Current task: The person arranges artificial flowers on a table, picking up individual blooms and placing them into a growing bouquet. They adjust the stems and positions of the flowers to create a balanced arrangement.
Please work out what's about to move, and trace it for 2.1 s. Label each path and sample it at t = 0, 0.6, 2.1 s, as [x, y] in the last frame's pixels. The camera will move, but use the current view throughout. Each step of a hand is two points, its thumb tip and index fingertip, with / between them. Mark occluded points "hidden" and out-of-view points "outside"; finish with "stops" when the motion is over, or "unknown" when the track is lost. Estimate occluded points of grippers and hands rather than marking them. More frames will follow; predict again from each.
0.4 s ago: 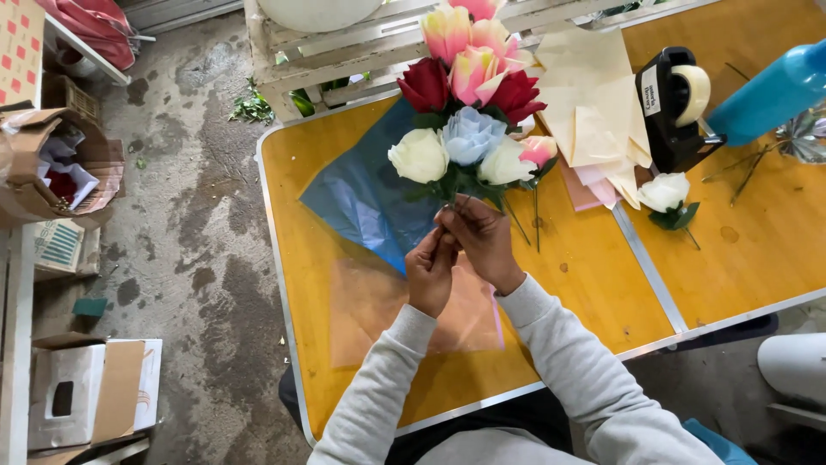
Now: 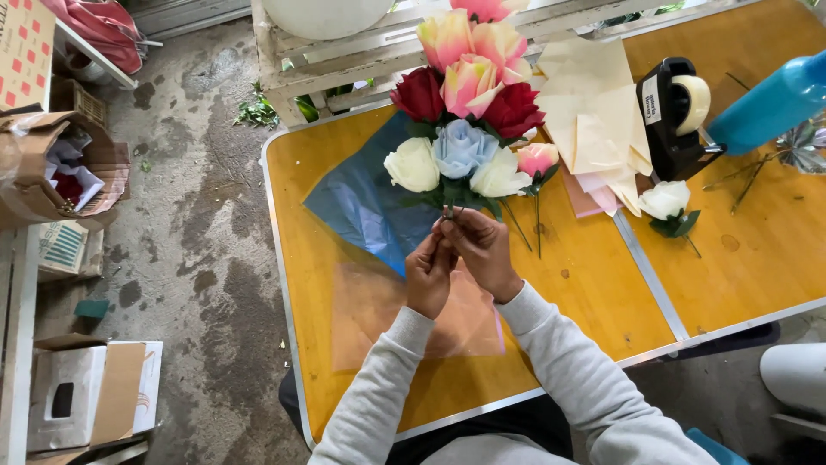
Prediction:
bouquet of artificial flowers: [462, 116] [472, 109] [420, 106]
right hand: [443, 224]/[441, 210] [452, 219]/[451, 202] [708, 132]/[715, 143]

